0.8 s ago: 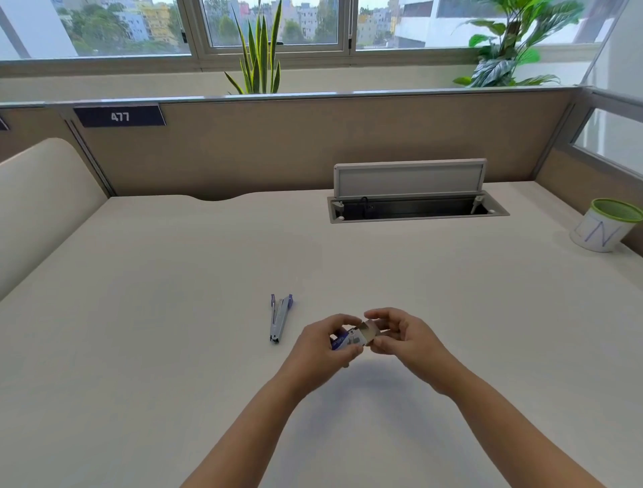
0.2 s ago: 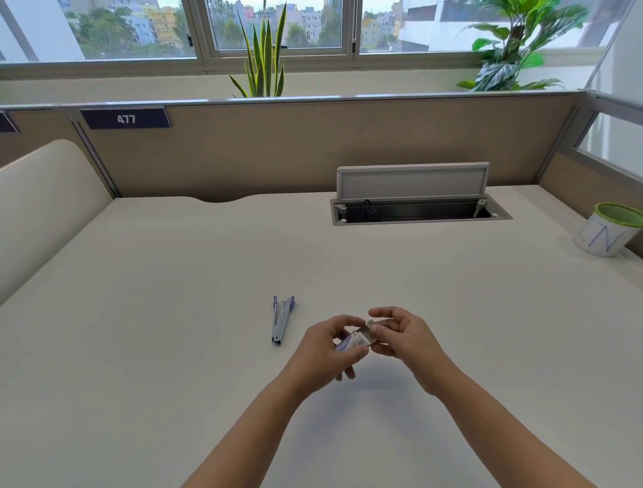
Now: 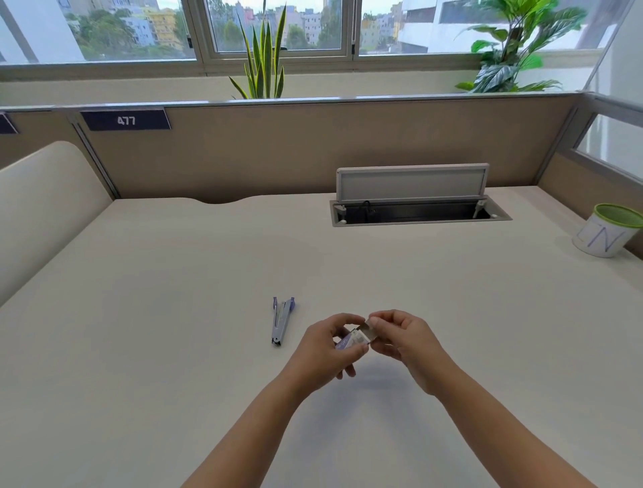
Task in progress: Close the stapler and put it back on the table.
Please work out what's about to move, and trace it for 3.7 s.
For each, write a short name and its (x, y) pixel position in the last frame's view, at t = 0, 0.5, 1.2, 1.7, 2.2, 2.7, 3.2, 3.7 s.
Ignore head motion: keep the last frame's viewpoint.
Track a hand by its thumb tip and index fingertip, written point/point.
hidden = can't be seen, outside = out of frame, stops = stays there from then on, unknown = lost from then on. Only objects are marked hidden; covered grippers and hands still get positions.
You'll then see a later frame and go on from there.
small silver and blue stapler: (281, 321) (281, 321) (281, 321) (281, 321) (284, 307) (273, 255) (282, 240) (282, 242)
small blue and white staple box: (355, 339) (352, 337) (343, 330) (341, 328) (354, 316) (343, 253) (340, 248) (337, 248)
left hand: (368, 345)/(369, 322) (368, 343)/(367, 318) (360, 331)/(353, 320) (352, 318)/(338, 311) (279, 317)/(277, 323) (275, 266)/(270, 268) (282, 254)/(275, 254) (291, 252)/(278, 258)
right hand: (370, 320)/(364, 320) (364, 323)/(362, 323) (364, 329)/(349, 318) (332, 346)/(338, 296) (349, 329)/(355, 290) (342, 265)/(342, 237) (341, 257)/(339, 234) (339, 260)/(338, 231)

